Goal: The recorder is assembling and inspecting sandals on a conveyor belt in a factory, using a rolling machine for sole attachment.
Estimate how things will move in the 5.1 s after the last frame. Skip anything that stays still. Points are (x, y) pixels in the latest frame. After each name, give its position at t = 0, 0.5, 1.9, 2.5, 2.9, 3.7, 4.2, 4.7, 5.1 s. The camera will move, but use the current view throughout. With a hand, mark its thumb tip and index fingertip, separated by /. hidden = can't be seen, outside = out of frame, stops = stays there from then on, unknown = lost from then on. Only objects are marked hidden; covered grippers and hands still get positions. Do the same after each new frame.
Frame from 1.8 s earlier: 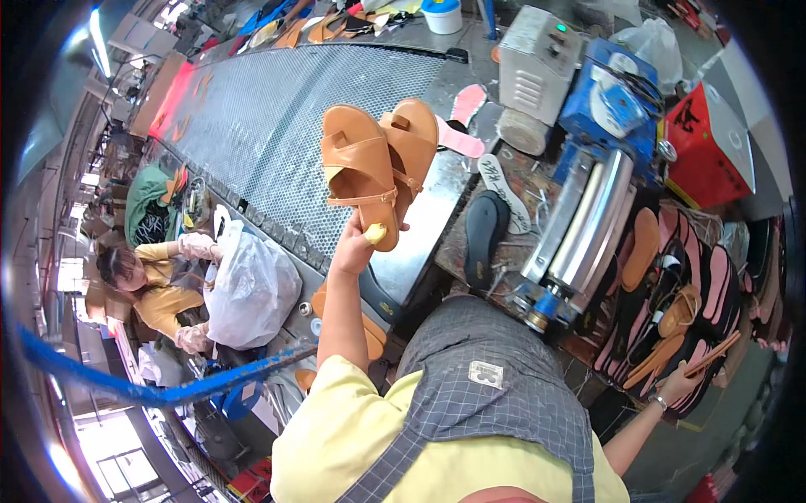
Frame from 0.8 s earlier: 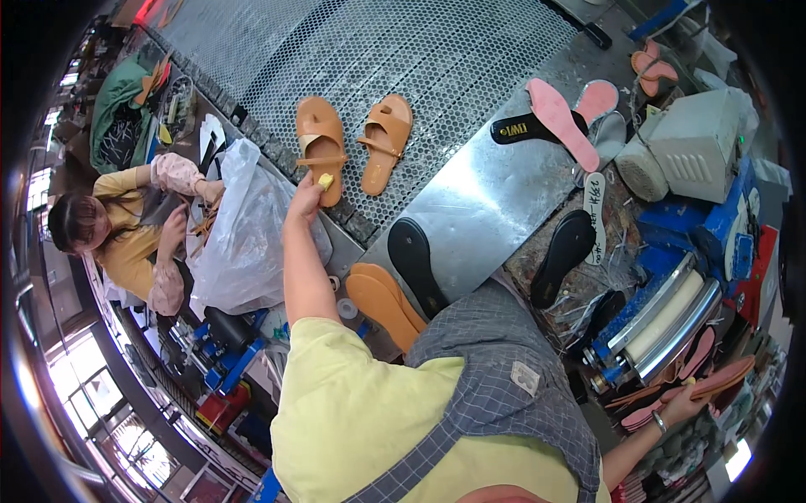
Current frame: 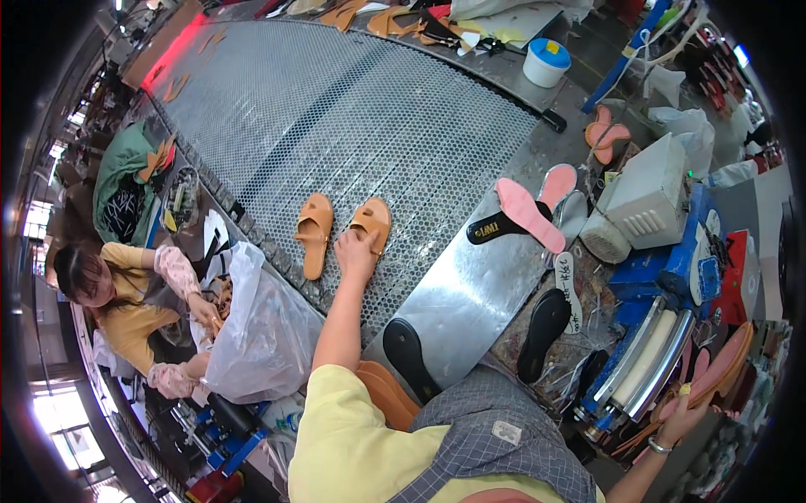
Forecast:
tan toe-loop sandal: (368, 229) (362, 237) (374, 247) (352, 235) stops
tan sole with pink face: (724, 368) (719, 381) (679, 415) (682, 400) (675, 389) (646, 394) (637, 395) (624, 383) (645, 388)
tan sole with pink face: (715, 365) (710, 379) (690, 418) (695, 412) (682, 416) (664, 405) (646, 411) (640, 405) (643, 412)
left hand: (365, 241)/(371, 225) (352, 236)/(350, 214) (377, 268)/(371, 252) (677, 361)/(673, 364) (672, 351)/(671, 350) (634, 358)/(631, 357) (638, 348)/(635, 350) (613, 333)/(615, 333) (633, 337)/(632, 342)
right hand: (691, 391)/(711, 386) (686, 399)/(704, 391) (661, 439)/(679, 423) (670, 436)/(682, 414) (658, 431)/(670, 411) (637, 433)/(648, 404) (618, 443)/(628, 415) (614, 435)/(623, 407) (619, 436)/(632, 410)

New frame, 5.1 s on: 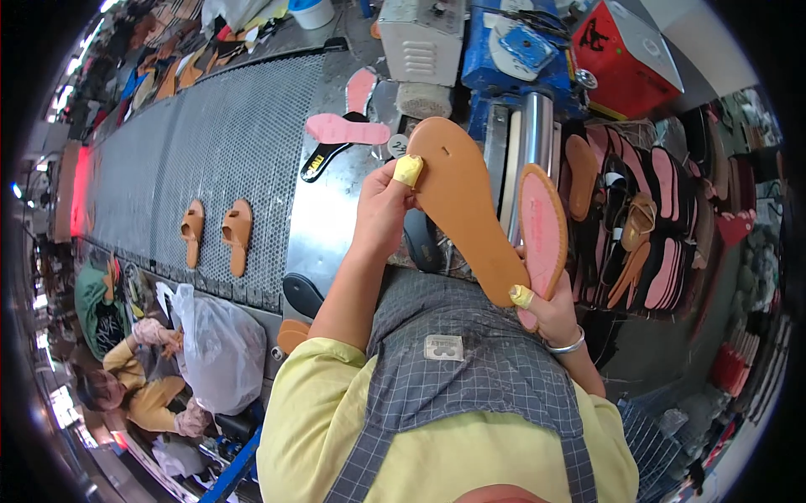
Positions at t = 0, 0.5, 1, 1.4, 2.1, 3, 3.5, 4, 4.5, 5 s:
tan sole with pink face: (466, 207) (607, 213) (580, 195) (488, 171) (271, 150) (205, 123) stops
tan sole with pink face: (540, 241) (672, 259) (638, 193) (635, 218) (648, 276) (649, 249) (600, 212) (503, 182) (314, 123) (283, 111)
left hand: (413, 161)/(429, 167) (448, 160)/(460, 151) (465, 187)/(472, 133) (452, 179)/(491, 141) (260, 160)/(285, 154) (238, 163)/(246, 162) (407, 159)/(408, 128) (464, 200)/(500, 156) (312, 143)/(317, 133) (274, 133)/(274, 141)
right hand: (516, 288)/(523, 247) (636, 272)/(650, 251) (626, 214)/(626, 194) (626, 227)/(623, 212) (637, 266)/(625, 267) (641, 291)/(651, 284) (619, 230)/(624, 207) (616, 254)/(636, 229) (594, 314)/(605, 301) (601, 360)/(610, 352)

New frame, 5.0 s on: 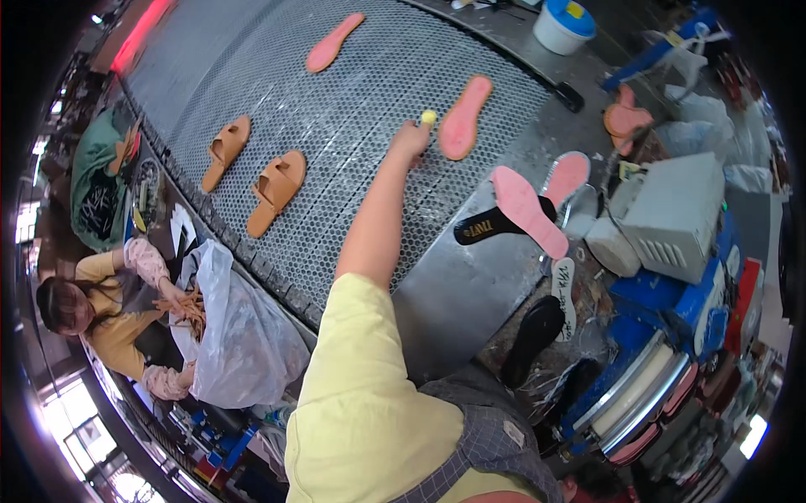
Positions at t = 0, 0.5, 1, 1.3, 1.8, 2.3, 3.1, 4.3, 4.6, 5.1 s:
tan toe-loop sandal: (276, 190) (306, 206) (325, 221) (329, 216) (411, 292) (542, 406) stops
tan sandal with white strap: (657, 412) (657, 412) (657, 412) (657, 412) (657, 412) (652, 413) (653, 434) (595, 436) (586, 446) (601, 448)
pair of tan soles: hidden hidden hidden hidden (635, 439) (635, 445) (635, 445) (626, 434) (616, 412) (617, 409)
left hand: (425, 125)/(412, 128) (321, 221)/(308, 225) (340, 242)/(327, 230) (344, 237)/(312, 217) (507, 312)/(494, 276) (595, 463)/(607, 460) (602, 426)/(606, 416) (546, 439)/(549, 425) (534, 455)/(533, 435) (555, 450)/(550, 430)
right hand: (558, 481)/(568, 479) (582, 470)/(590, 467) (562, 457)/(565, 457) (564, 449)/(574, 445) (604, 431)/(609, 430) (627, 403)/(624, 396) (608, 433)/(604, 427) (599, 436)/(622, 431) (589, 413)/(616, 407) (595, 411)/(618, 408)

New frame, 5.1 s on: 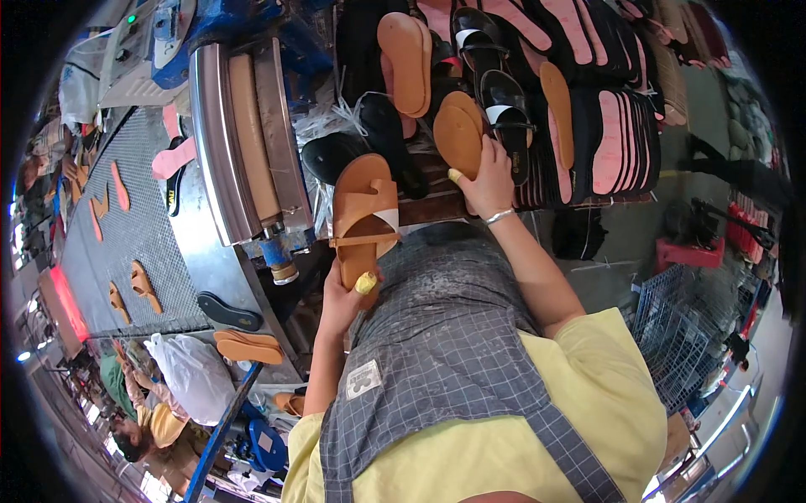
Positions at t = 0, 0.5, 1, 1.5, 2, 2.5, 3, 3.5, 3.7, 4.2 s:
tan sandal with white strap: (364, 226) (360, 210) (353, 154) (349, 145) (365, 136) (381, 148) (373, 160) (367, 208) (261, 260) (172, 309)
pair of tan soles: (460, 136) (465, 154) stops
single tan sole: (557, 113) (556, 105) (574, 102) (555, 105) (538, 105) (540, 108) (537, 90) (542, 108) (542, 108) hidden
stack of tan soles: (405, 63) (405, 63) (405, 63) (405, 63) (405, 63) (405, 63) (405, 63) (407, 64) (415, 62) (188, 265)
left hand: (374, 276)/(362, 255) (365, 249)/(366, 238) (368, 190)/(362, 177) (376, 196)/(361, 171) (348, 173)/(377, 164) (342, 181)/(395, 170) (349, 192)/(388, 182) (336, 275)/(358, 256) (255, 351)/(294, 306) (192, 334)/(199, 301)
right hand: (464, 168)/(496, 132) (553, 118)/(571, 110) (557, 118)/(584, 104) (546, 114)/(562, 99) (545, 113)/(541, 98) (548, 116)/(545, 102) (530, 102)/(544, 85) (422, 85)/(439, 67) (438, 82)/(433, 74) (278, 275)/(257, 153)

